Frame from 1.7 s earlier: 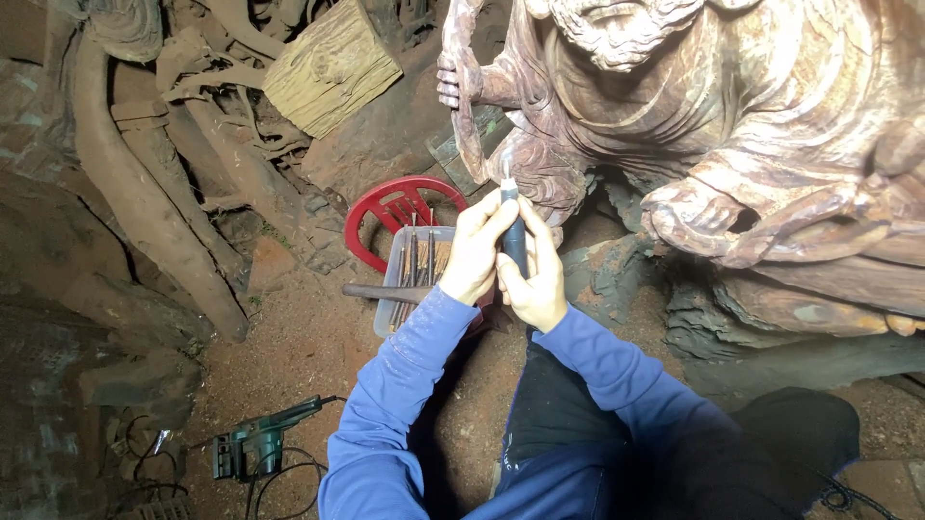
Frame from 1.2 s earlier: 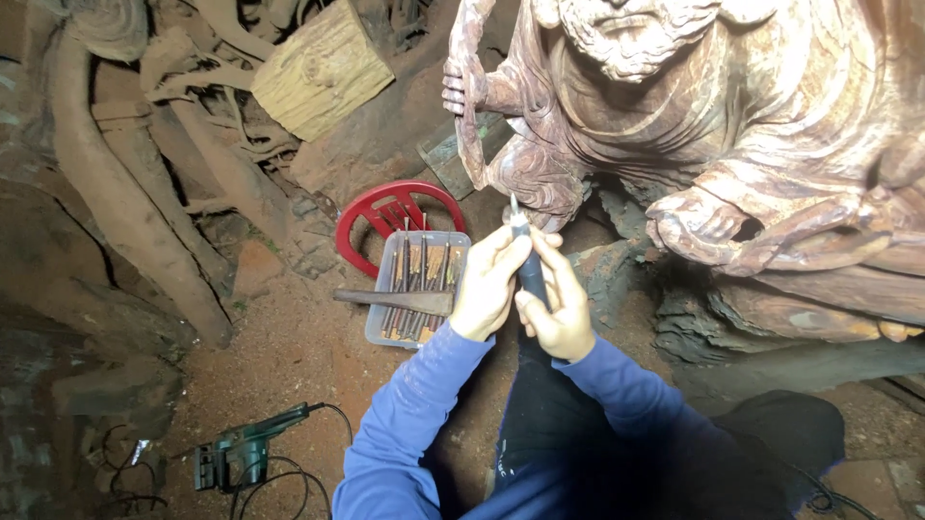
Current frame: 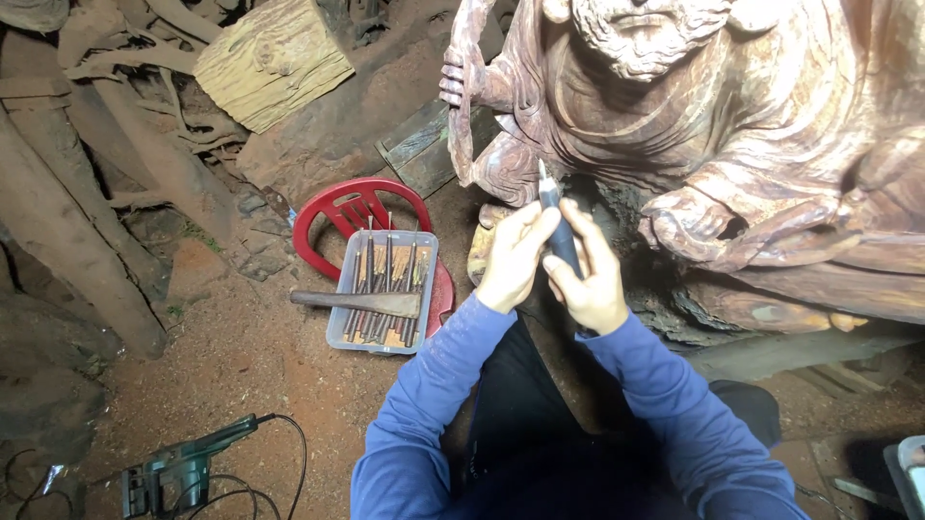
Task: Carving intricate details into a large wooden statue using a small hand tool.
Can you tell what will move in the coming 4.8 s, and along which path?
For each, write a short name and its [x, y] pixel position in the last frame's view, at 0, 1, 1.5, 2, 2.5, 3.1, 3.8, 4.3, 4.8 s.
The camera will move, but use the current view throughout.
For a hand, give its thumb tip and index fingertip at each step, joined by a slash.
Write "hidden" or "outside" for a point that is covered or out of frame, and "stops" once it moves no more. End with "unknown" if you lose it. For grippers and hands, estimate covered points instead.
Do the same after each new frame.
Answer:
dark rotary carving tool: [561, 240] [555, 200] [550, 201] [542, 203] [537, 207] [555, 257] [562, 279] [523, 259] [518, 243]
left hand: [562, 206]/[573, 194] [553, 160]/[565, 167] [554, 159]/[566, 173] [544, 166]/[565, 176] [539, 172]/[561, 177] [570, 221]/[579, 232] [554, 259]/[567, 246] [509, 235]/[511, 220] [507, 220]/[514, 203]
right hand: [551, 258]/[566, 203] [541, 221]/[556, 155] [533, 220]/[554, 159] [530, 224]/[548, 169] [532, 228]/[554, 176] [538, 274]/[564, 229] [552, 302]/[565, 253] [513, 269]/[524, 229] [508, 254]/[517, 214]

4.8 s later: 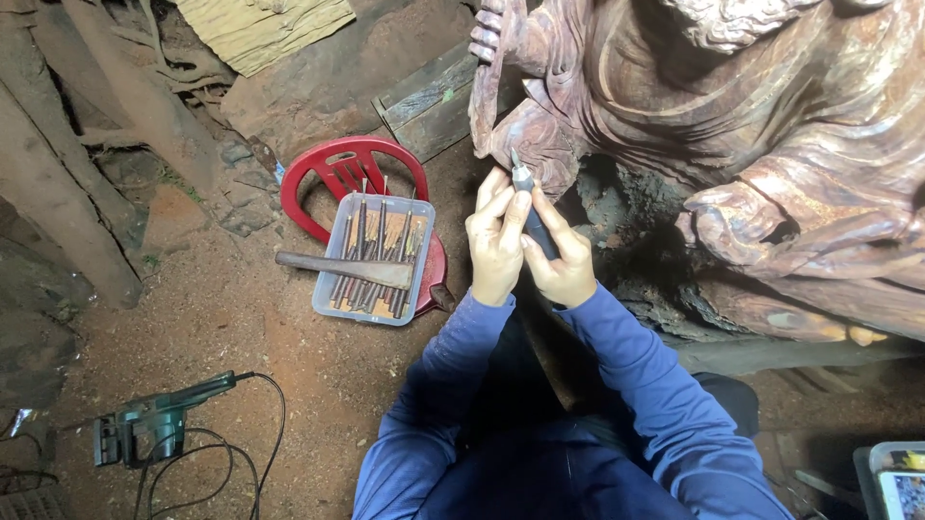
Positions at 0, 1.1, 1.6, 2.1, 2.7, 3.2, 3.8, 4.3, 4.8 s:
dark rotary carving tool: [535, 222] [550, 225] [543, 222] [550, 223] [563, 226] [550, 220] [562, 223] [567, 237] [513, 223]
left hand: [525, 196]/[534, 179] [535, 201]/[544, 187] [530, 198]/[539, 180] [537, 198]/[545, 181] [551, 202]/[559, 194] [532, 196]/[543, 179] [546, 198]/[555, 182] [557, 210]/[561, 201] [506, 190]/[522, 182]
right hand: [522, 233]/[537, 191] [538, 237]/[549, 196] [535, 238]/[542, 193] [543, 238]/[546, 194] [557, 241]/[561, 198] [546, 234]/[544, 194] [559, 236]/[556, 197] [560, 250]/[570, 205] [498, 233]/[519, 187]

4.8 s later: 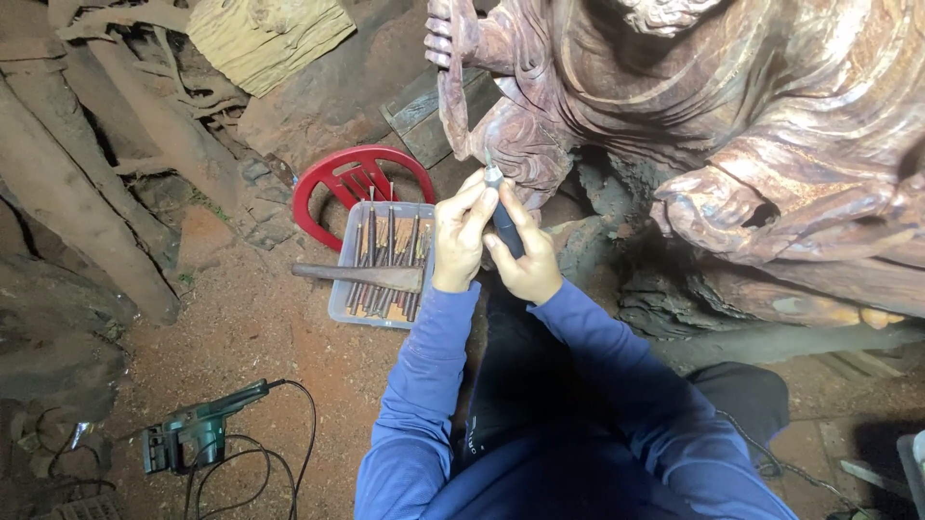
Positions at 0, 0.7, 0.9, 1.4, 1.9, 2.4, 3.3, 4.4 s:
dark rotary carving tool: [504, 222] [520, 232] [515, 231] [528, 232] [537, 232] [544, 244] [550, 234] [556, 227]
left hand: [494, 191]/[510, 182] [515, 202]/[525, 187] [506, 204]/[516, 188] [519, 203]/[528, 192] [529, 202]/[535, 190] [537, 214]/[542, 207] [540, 206]/[545, 201] [541, 189]/[561, 177]
right hand: [491, 233]/[507, 186] [506, 242]/[528, 196] [509, 246]/[532, 192] [522, 250]/[541, 194] [531, 251]/[546, 193] [534, 268]/[554, 203] [540, 261]/[551, 189] [550, 245]/[553, 193]

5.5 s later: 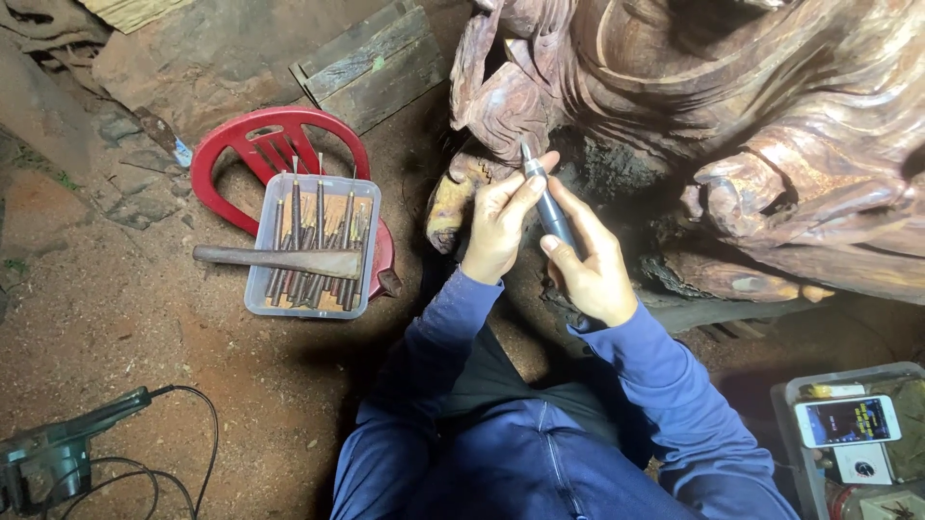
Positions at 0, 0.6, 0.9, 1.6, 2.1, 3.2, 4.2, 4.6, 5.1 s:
dark rotary carving tool: [551, 214] [547, 209] [549, 212] [545, 220] [543, 227] [547, 221] [563, 186] [573, 192] [575, 196]
left hand: [543, 176]/[554, 156] [538, 170]/[551, 155] [541, 173]/[553, 156] [540, 185]/[552, 167] [539, 191]/[552, 175] [539, 187]/[559, 182] [543, 166]/[561, 150] [553, 167]/[566, 151] [555, 169]/[571, 157]
right hand: [547, 237]/[552, 182] [540, 229]/[549, 175] [544, 231]/[549, 178] [542, 242]/[548, 188] [539, 249]/[546, 195] [539, 247]/[555, 190] [566, 211]/[556, 171] [574, 211]/[565, 167] [576, 217]/[565, 170]

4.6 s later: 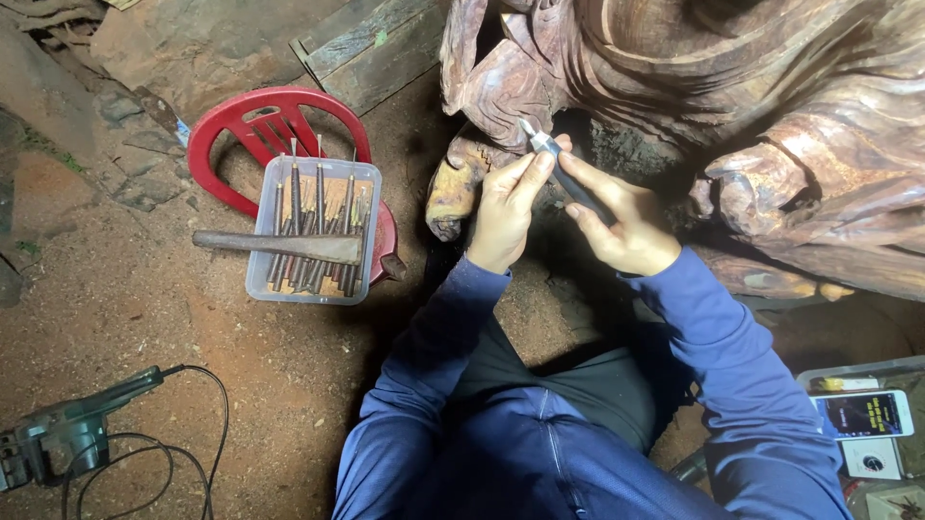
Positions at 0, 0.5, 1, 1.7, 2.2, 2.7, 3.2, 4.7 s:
dark rotary carving tool: [571, 182] [573, 186] [573, 190] [567, 202] [564, 186] [564, 197] [555, 214] [528, 213]
left hand: [550, 154]/[565, 137] [553, 156]/[570, 144] [555, 159]/[568, 145] [550, 174]/[562, 157] [549, 155]/[566, 142] [549, 165]/[561, 156] [546, 183]/[558, 174] [537, 172]/[548, 171]
right hand: [572, 202]/[562, 155] [574, 209]/[562, 158] [575, 214]/[561, 163] [567, 223]/[555, 177] [557, 207]/[562, 161] [556, 219]/[560, 169] [546, 234]/[553, 187] [515, 234]/[548, 171]

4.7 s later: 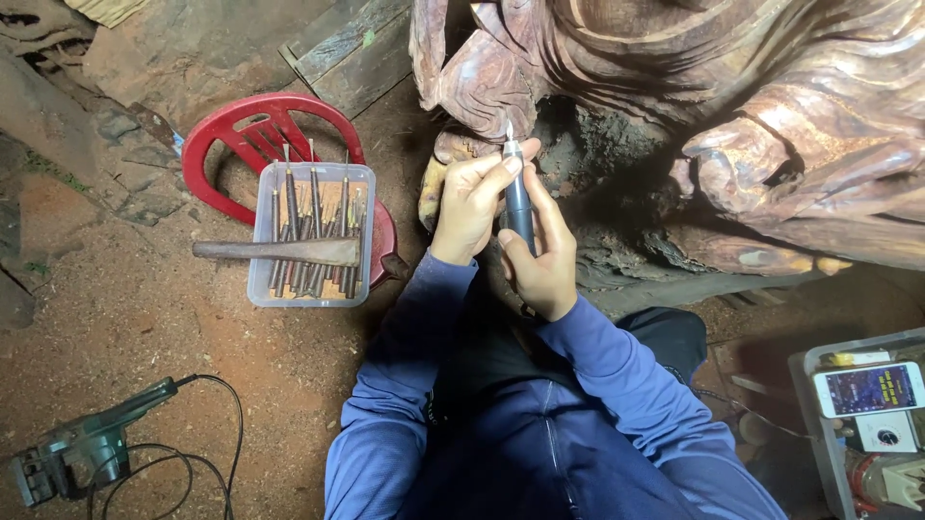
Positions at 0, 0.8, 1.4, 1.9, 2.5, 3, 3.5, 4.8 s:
dark rotary carving tool: [517, 204] [538, 187] [549, 179] [553, 158] [555, 156] [554, 157] [557, 163] [557, 163]
left hand: [523, 161]/[535, 159] [535, 144]/[554, 150] [545, 132]/[565, 140] [533, 136]/[549, 117] [539, 133]/[555, 119] stops
right hand: [505, 225]/[534, 160] [524, 209]/[542, 158] [535, 201]/[550, 150] [551, 182]/[543, 143] [555, 178]/[547, 137] [553, 177]/[546, 137] [555, 183]/[549, 136] [552, 186]/[546, 140]

